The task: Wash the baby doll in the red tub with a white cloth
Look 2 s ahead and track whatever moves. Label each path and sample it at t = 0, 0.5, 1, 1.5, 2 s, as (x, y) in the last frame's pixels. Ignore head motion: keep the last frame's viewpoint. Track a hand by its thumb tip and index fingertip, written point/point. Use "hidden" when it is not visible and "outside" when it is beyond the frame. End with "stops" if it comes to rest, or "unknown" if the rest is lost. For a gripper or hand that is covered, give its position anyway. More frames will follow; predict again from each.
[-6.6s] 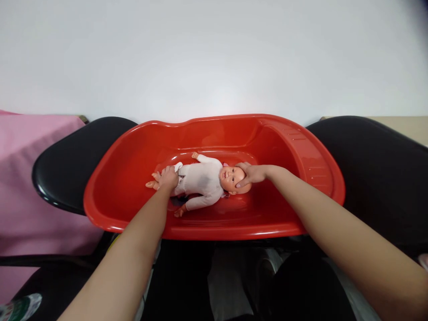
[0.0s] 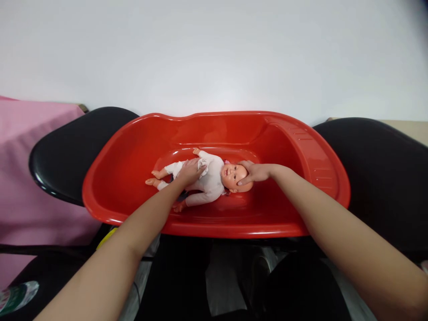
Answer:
white cloth: hidden (174, 168) (164, 170) (160, 170) (157, 169)

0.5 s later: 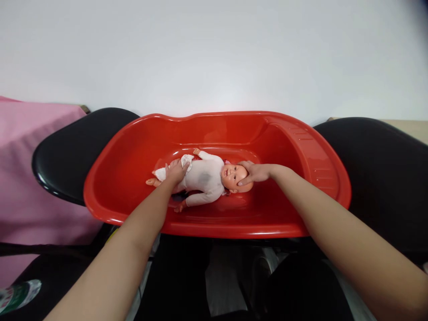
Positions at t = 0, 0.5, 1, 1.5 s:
white cloth: (175, 169) (164, 170) (160, 170) (158, 169)
left hand: (189, 162)/(185, 158) (174, 163)/(169, 165) (168, 164)/(164, 167) (163, 164)/(161, 166)

